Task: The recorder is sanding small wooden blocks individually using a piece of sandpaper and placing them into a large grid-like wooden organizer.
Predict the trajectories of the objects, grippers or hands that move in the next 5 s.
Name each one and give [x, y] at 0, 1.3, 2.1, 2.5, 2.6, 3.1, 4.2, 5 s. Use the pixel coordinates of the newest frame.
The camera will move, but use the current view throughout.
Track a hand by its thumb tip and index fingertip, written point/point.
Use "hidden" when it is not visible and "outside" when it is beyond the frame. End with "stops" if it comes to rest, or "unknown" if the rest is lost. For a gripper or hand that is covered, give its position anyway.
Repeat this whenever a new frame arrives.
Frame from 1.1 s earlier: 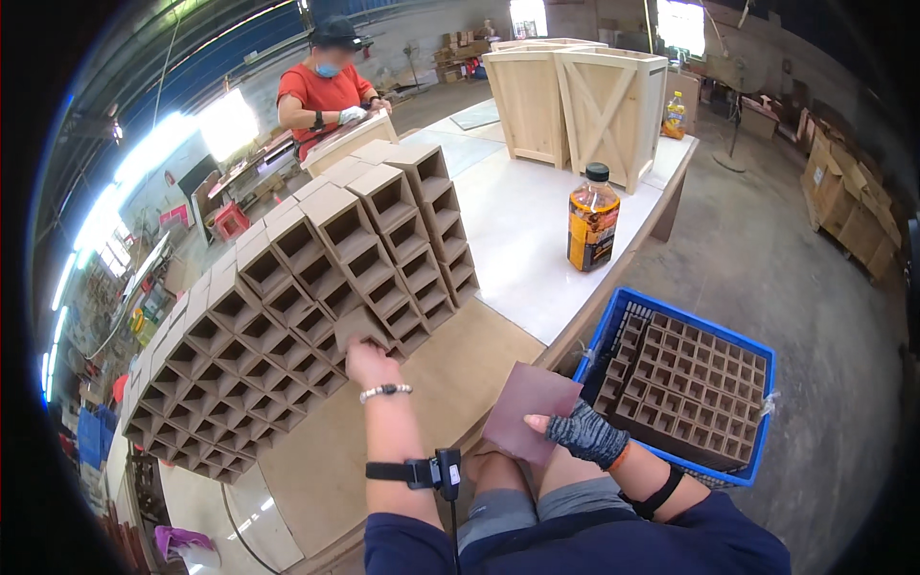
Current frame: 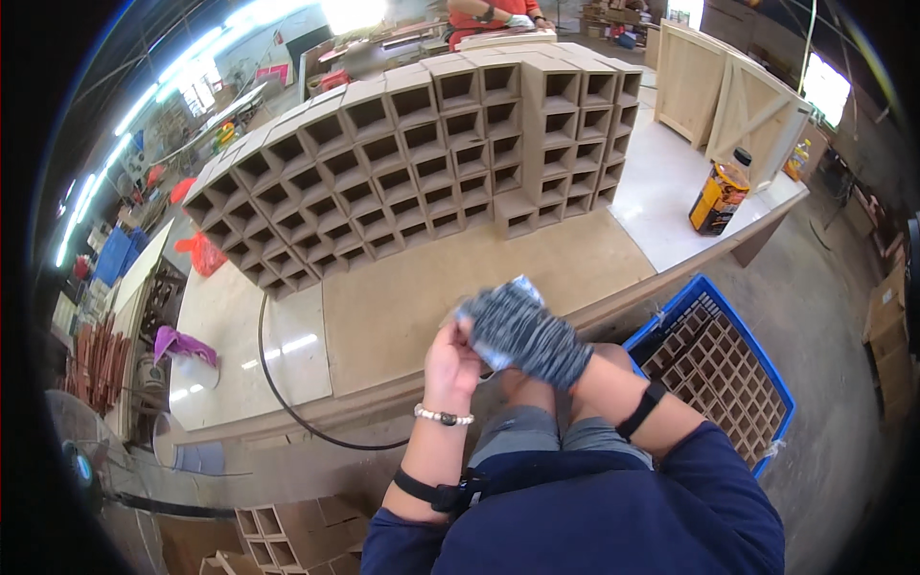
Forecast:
small hollow wooden block: [469, 325] [480, 323] [474, 320] [473, 331] [478, 334] [506, 365] [481, 330] [478, 326]
sandpaper sheet with blue-white backing: [503, 319] [529, 300] [500, 330] [540, 334] [519, 355] [557, 297] [517, 340] [514, 325]
left hand: [458, 315]/[467, 310] [496, 343]/[497, 336] [494, 350]/[492, 332] [453, 334]/[464, 323] [459, 338]/[474, 329] [479, 350]/[496, 345] [506, 360]/[498, 364] [503, 353]/[495, 348]
right hand: [481, 331]/[469, 312] [531, 302]/[520, 274] [480, 346]/[468, 323] [528, 357]/[512, 323] [521, 372]/[497, 352] [546, 321]/[529, 293] [510, 351]/[486, 327] [512, 321]/[498, 296]

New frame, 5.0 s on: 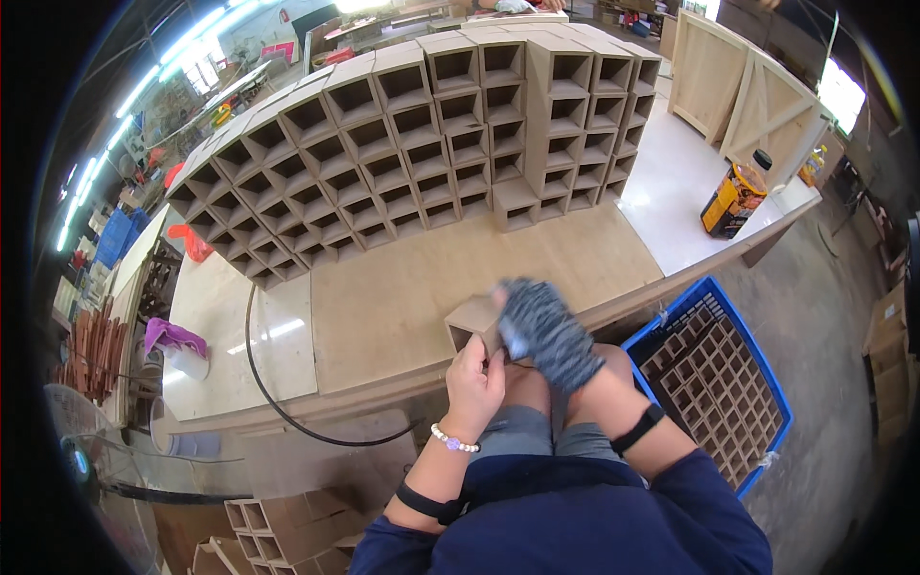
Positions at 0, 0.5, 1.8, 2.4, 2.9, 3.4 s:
small hollow wooden block: [476, 323] [473, 332] [484, 360] [487, 345] [467, 325] [480, 330]
sandpaper sheet with blue-white backing: [515, 325] [512, 337] [524, 361] [552, 300] [509, 335] [551, 302]
left hand: [500, 353]/[492, 348] [504, 363]/[494, 361] [468, 348]/[492, 351] [474, 356]/[484, 337] [488, 357]/[487, 338] [484, 344]/[486, 325]
right hand: [513, 321]/[499, 293] [510, 327]/[503, 301] [525, 394]/[496, 375] [561, 313]/[549, 271] [511, 336]/[500, 301] [556, 305]/[545, 268]

